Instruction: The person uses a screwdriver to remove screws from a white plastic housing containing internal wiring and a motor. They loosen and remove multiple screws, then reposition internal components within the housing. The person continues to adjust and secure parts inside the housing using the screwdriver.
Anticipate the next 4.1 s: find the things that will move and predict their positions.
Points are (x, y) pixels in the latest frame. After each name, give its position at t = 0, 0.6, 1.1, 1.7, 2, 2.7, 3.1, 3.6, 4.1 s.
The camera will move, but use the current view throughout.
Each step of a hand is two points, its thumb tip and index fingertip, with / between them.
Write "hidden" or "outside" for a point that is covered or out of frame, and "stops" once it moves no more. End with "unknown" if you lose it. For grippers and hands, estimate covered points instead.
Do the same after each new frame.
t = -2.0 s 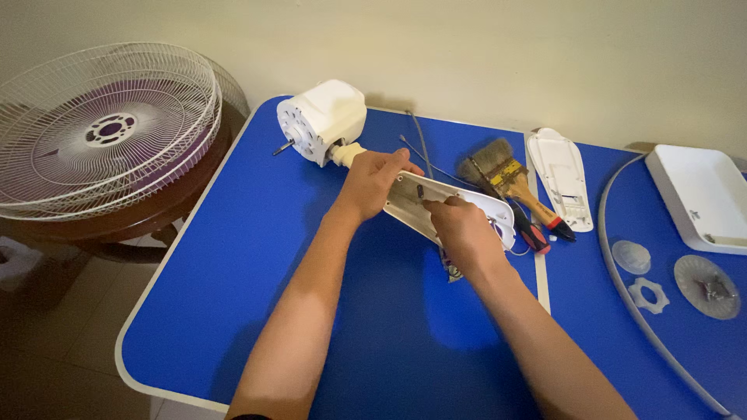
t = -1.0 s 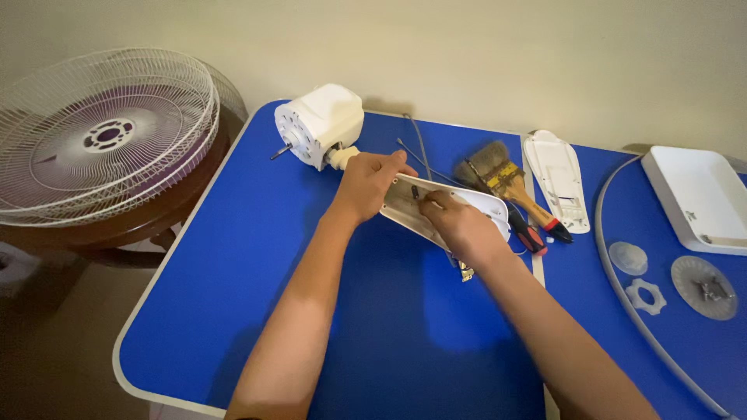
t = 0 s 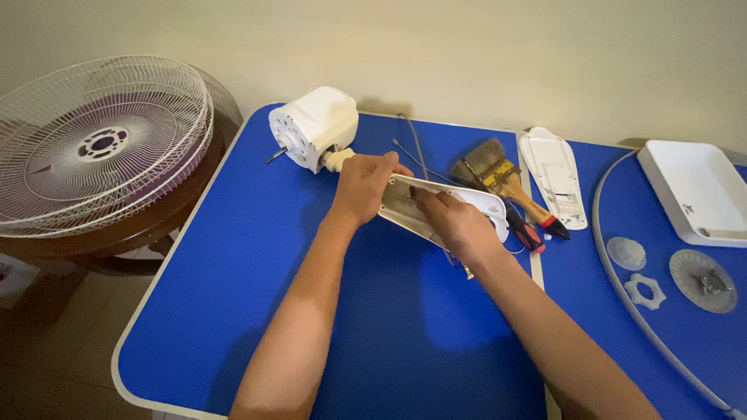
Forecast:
right hand: (426, 215)/(419, 196) (430, 220)/(408, 197) (434, 222)/(416, 211) (429, 214)/(417, 199) (417, 208)/(415, 198) (433, 220)/(411, 203) (431, 218)/(412, 204) (436, 221)/(426, 206) (488, 221)/(489, 213)

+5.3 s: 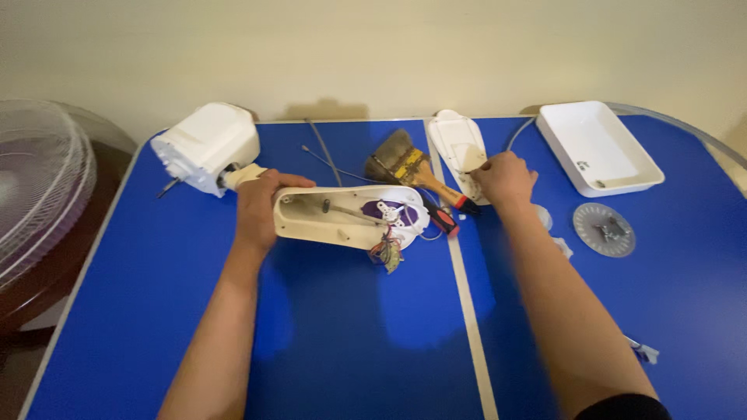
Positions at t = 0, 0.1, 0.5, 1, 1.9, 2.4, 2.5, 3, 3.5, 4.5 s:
red and black screwdriver: (431, 207) (431, 207) (431, 207) (431, 207) (431, 207) (429, 206) (429, 206) (427, 206) (473, 139) (389, 205)
left hand: (270, 169)/(308, 184) (273, 171)/(310, 187) (282, 171)/(307, 188) (285, 169)/(310, 184) (283, 168)/(309, 183) (280, 166)/(307, 184) (280, 167)/(307, 184) stops
right hand: (474, 175)/(483, 172) (475, 175)/(483, 171) (404, 187)/(403, 178) (328, 218)/(324, 210) (322, 215)/(319, 208) (360, 203)/(356, 191) (390, 189)/(390, 175) (431, 235)/(450, 228) (511, 158)/(506, 162) (419, 193)/(418, 190)

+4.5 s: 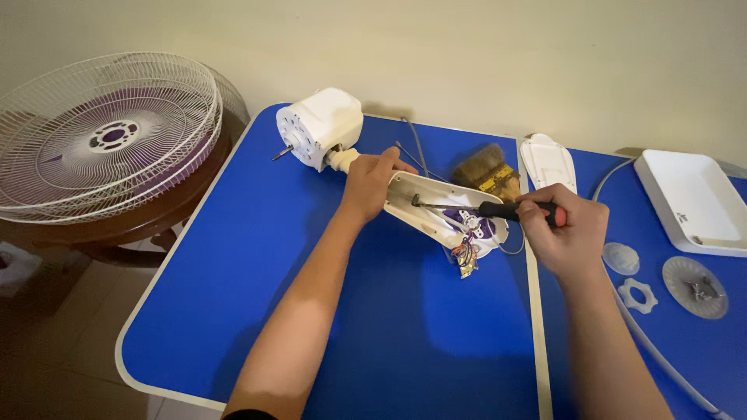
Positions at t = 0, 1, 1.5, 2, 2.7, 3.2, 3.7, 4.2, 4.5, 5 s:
red and black screwdriver: (489, 210) (485, 211) (488, 213) (488, 211) (486, 214) (491, 211) (486, 210) (469, 209) stops
right hand: (529, 203)/(527, 201) (525, 204)/(522, 200) (525, 204)/(524, 204) (532, 206)/(530, 204) (524, 207)/(522, 205) (535, 206)/(531, 202) (527, 201)/(525, 202) (490, 226)/(507, 203) (504, 207)/(516, 196) (517, 211)/(525, 188)

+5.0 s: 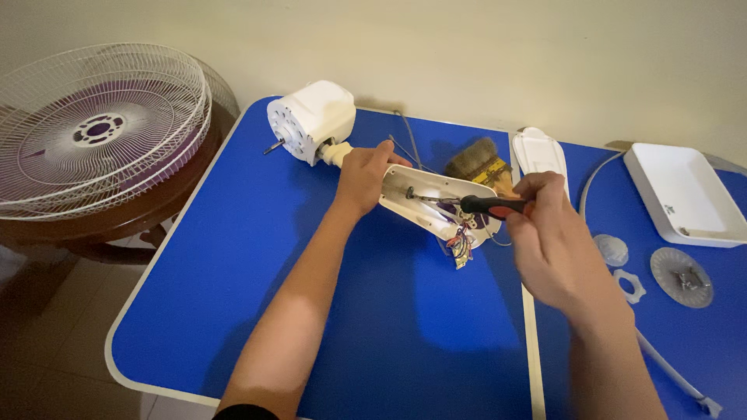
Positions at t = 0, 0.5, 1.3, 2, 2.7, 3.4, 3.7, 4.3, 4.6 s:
right hand: (514, 204)/(521, 182) (499, 210)/(510, 194) (496, 207)/(502, 189) (498, 207)/(510, 209) (503, 213)/(503, 192) (491, 210)/(504, 177) (498, 214)/(500, 184) (495, 206)/(497, 192) (482, 225)/(492, 198)

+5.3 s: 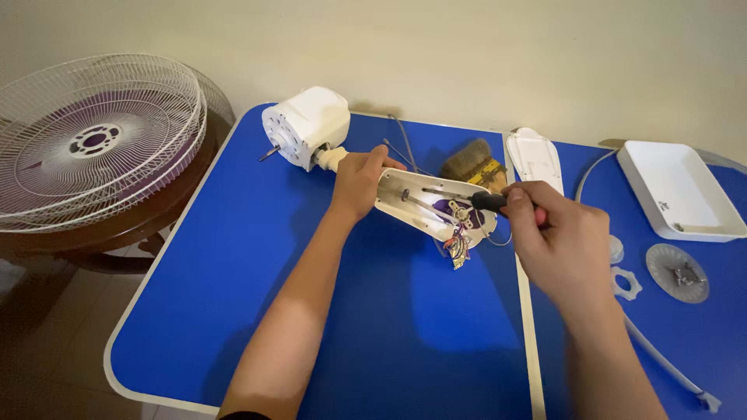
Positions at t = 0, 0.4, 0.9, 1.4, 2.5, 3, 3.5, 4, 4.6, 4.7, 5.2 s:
red and black screwdriver: (481, 201) (468, 201) (468, 200) (466, 202) (461, 193) (462, 193) (455, 188) (454, 190) (454, 191) (456, 196) (460, 200)
right hand: (517, 191)/(510, 188) (506, 194)/(496, 190) (504, 194)/(496, 190) (497, 201)/(492, 198) (485, 176)/(507, 194) (490, 177)/(506, 195) (479, 179)/(505, 192) (473, 182)/(482, 173) (468, 192)/(500, 196) (475, 186)/(504, 199) (484, 201)/(501, 199)

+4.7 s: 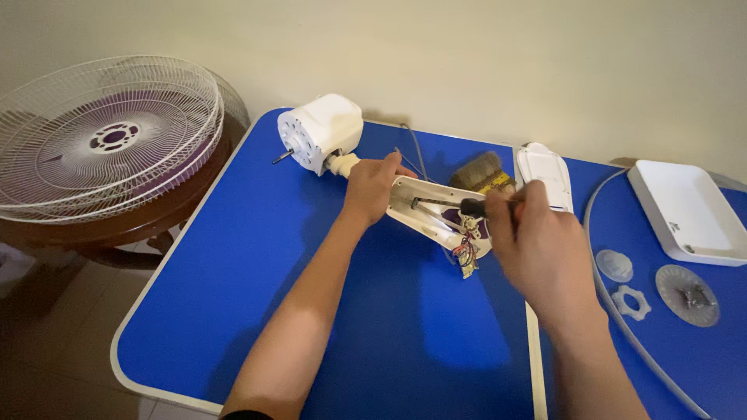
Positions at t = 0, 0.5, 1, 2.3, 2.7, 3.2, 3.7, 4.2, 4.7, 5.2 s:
red and black screwdriver: (470, 207) (474, 211) (471, 208) (477, 212) (483, 213) stops
right hand: (489, 198)/(518, 212) (498, 213)/(515, 212) (498, 216)/(511, 205) (500, 215)/(512, 210) (513, 222)/(529, 207) (495, 216)/(516, 198) (516, 213)/(526, 204) (512, 214)/(517, 205) (508, 211)/(514, 203) (518, 204)/(520, 206)

